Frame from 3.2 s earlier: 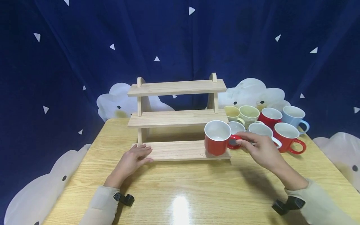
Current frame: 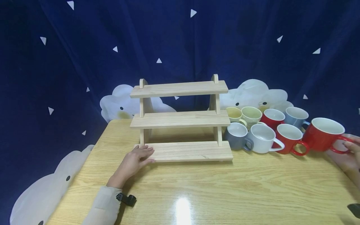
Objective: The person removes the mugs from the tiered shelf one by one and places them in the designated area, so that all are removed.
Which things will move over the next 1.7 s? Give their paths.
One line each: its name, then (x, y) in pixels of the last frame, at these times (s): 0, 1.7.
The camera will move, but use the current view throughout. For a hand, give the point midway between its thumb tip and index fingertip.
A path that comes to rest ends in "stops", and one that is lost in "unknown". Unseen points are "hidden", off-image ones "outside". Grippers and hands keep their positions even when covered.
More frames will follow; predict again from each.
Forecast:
red mug with white interior: (323, 134) (310, 139)
right hand: (344, 138) (325, 144)

